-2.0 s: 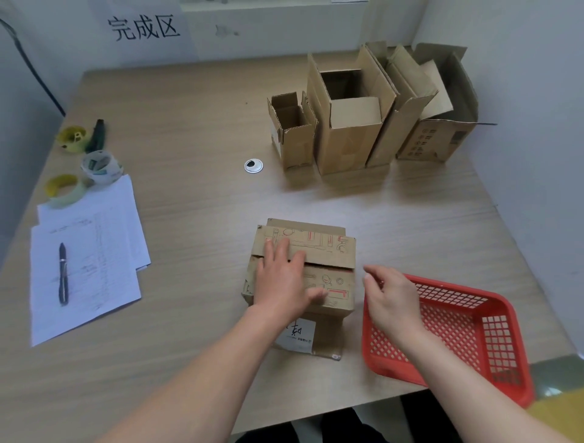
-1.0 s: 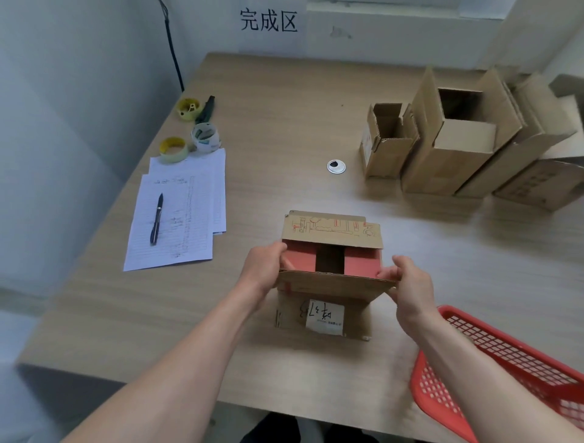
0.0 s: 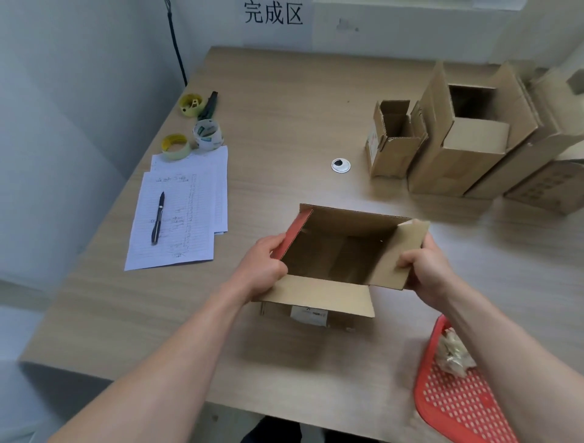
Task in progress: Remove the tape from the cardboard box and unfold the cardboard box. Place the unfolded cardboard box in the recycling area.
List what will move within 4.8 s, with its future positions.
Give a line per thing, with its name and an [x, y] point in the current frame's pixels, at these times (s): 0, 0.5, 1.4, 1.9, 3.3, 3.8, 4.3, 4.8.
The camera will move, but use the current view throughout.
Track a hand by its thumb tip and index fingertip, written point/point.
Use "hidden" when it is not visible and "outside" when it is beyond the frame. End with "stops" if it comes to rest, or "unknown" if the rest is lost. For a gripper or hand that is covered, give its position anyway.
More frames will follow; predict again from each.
cardboard box with red print: [339, 260] [324, 253] [313, 298] [311, 298] [224, 374] outside outside outside
left hand: [282, 271]/[289, 234] [276, 261]/[269, 266] [301, 306]/[288, 267] [305, 289]/[293, 262] [152, 434]/[103, 440] outside unknown
right hand: [403, 267]/[398, 227] [397, 280]/[409, 267] [321, 288]/[331, 260] [311, 278]/[310, 258] [256, 322]/[278, 295] outside outside outside

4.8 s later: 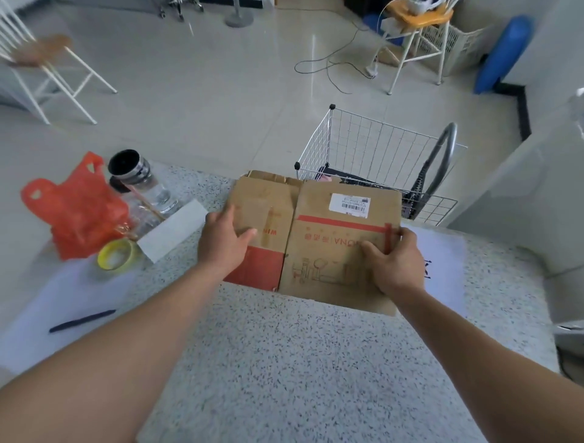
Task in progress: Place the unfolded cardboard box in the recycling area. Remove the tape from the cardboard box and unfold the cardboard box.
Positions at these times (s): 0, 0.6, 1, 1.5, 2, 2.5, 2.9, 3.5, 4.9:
cardboard box with red print: [312, 243] [295, 220] [290, 225] [291, 229] [291, 224] [291, 224] hidden hidden hidden
left hand: [254, 227]/[232, 202] [248, 207]/[229, 184] [277, 209]/[271, 182] [294, 221]/[294, 195] [347, 254]/[347, 234] outside unknown
right hand: [365, 238]/[393, 229] [340, 219]/[362, 214] [326, 233]/[342, 200] [307, 228]/[326, 209] [375, 260]/[390, 245] outside unknown

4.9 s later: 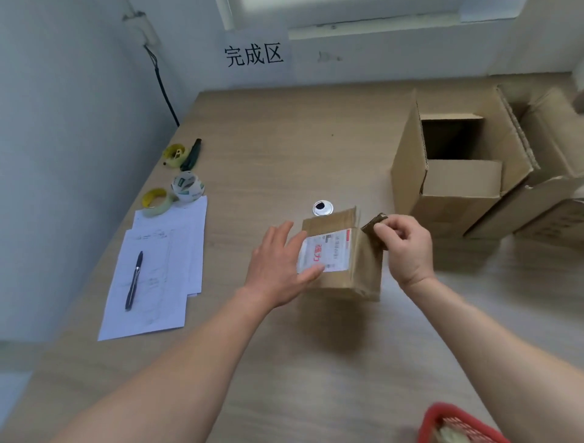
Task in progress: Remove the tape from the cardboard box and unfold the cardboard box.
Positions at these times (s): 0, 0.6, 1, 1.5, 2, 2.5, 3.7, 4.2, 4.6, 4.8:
small brown cardboard box with white label: [339, 256] [333, 311] [308, 330] [320, 345] [303, 340] [300, 332] [298, 330] stops
left hand: [322, 263]/[303, 232] [288, 328]/[309, 275] [290, 329]/[280, 294] [308, 351]/[290, 314] [301, 348]/[296, 291] [313, 361]/[308, 287] [312, 355]/[304, 284] [308, 359]/[303, 287] stops
right hand: [375, 225]/[376, 234] [355, 287]/[356, 307] [329, 309]/[324, 326] [363, 332]/[360, 358] [354, 348]/[350, 354] [329, 343]/[343, 341] [330, 374]/[323, 340] [345, 377]/[334, 379] [318, 374]/[333, 385] [325, 378]/[331, 393]

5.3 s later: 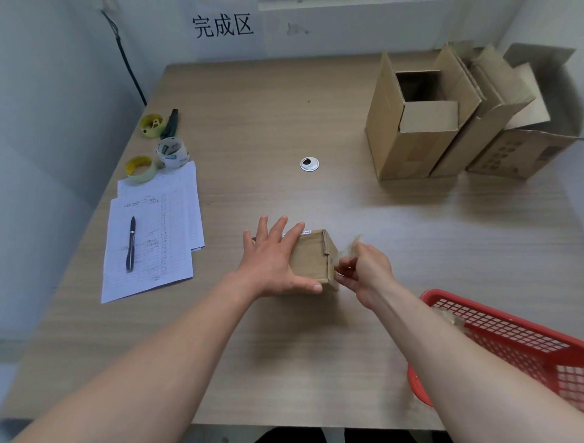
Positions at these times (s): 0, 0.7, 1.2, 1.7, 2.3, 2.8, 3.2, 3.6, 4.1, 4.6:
small brown cardboard box with white label: [303, 259] [292, 250] [295, 258] [294, 258] [293, 261] [287, 260] [290, 264] [292, 262] [287, 282] [286, 281]
strip of clear packing tape: [348, 251] [316, 232] [322, 234] [330, 232] [319, 224] [329, 231] [344, 240] [332, 215] [324, 240] [317, 263]
left hand: [321, 286]/[301, 221] [298, 282]/[285, 238] [286, 287]/[277, 250] [281, 286]/[275, 252] [277, 285]/[272, 254] [264, 276]/[264, 245] [268, 281]/[268, 248] [271, 261]/[272, 237] [292, 281]/[277, 240] [295, 302]/[282, 245]
right hand: [354, 248]/[347, 247] [318, 201]/[332, 217] [303, 241]/[319, 230] [341, 228]/[332, 238] [324, 217]/[335, 239] [342, 224]/[331, 238] [344, 241]/[350, 240] [323, 240]/[325, 249] [317, 278]/[313, 252] [326, 265]/[319, 266]

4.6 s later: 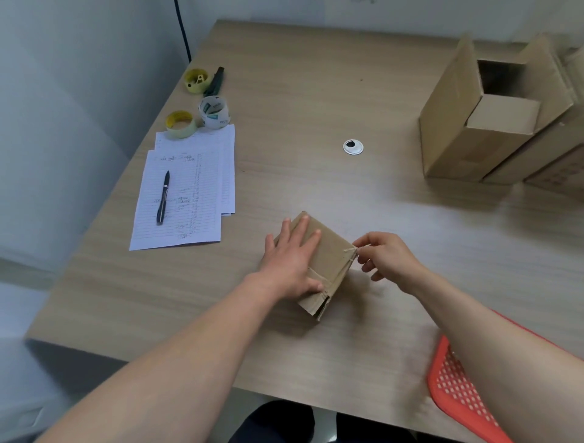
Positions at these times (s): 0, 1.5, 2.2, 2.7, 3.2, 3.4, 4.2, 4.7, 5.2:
small brown cardboard box with white label: [316, 263] [318, 263] [318, 264] [318, 263] [317, 263] [318, 262] [319, 259] [330, 256] [333, 259]
strip of clear packing tape: [351, 250] hidden [357, 252] [358, 252] [356, 251] [357, 250] [369, 248] [360, 232] [372, 237]
left hand: [323, 285]/[317, 226] [326, 287]/[320, 227] [326, 287]/[321, 227] [337, 292]/[320, 227] [337, 293]/[320, 227] [336, 291]/[319, 225] [337, 291]/[321, 213] [327, 275]/[321, 244] [326, 278]/[323, 248]
right hand: [361, 254]/[353, 253] [363, 241]/[371, 253] [366, 245]/[363, 237] [354, 261]/[358, 251] [358, 261]/[363, 255] [366, 256]/[366, 251] [381, 248]/[378, 240] [370, 218]/[367, 229] [374, 261]/[375, 231]

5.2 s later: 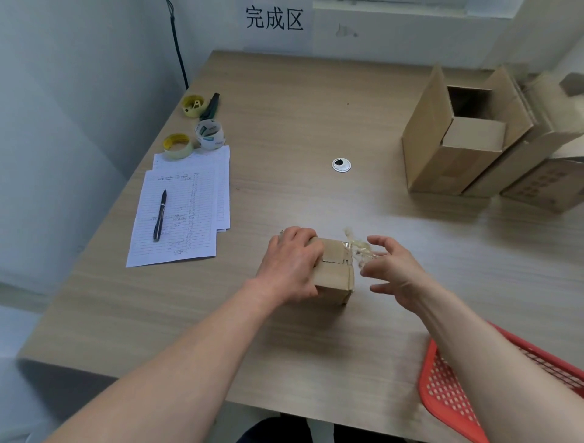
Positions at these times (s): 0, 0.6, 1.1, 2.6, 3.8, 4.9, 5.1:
small brown cardboard box with white label: [323, 269] [324, 273] [325, 276] [352, 275] [409, 302] stops
strip of clear packing tape: [360, 248] [359, 254] [353, 254] [388, 256] [445, 343] [470, 354] [457, 353]
left hand: [318, 288]/[313, 259] [318, 292]/[312, 266] [322, 299]/[316, 262] [347, 293]/[358, 236] [409, 331]/[407, 266] [415, 332]/[411, 266] [411, 328]/[413, 261]
right hand: [362, 271]/[362, 242] [369, 271]/[355, 242] [354, 246]/[355, 249] [390, 262]/[384, 247] [445, 341]/[442, 339] [485, 352]/[474, 341] [467, 312]/[460, 303]

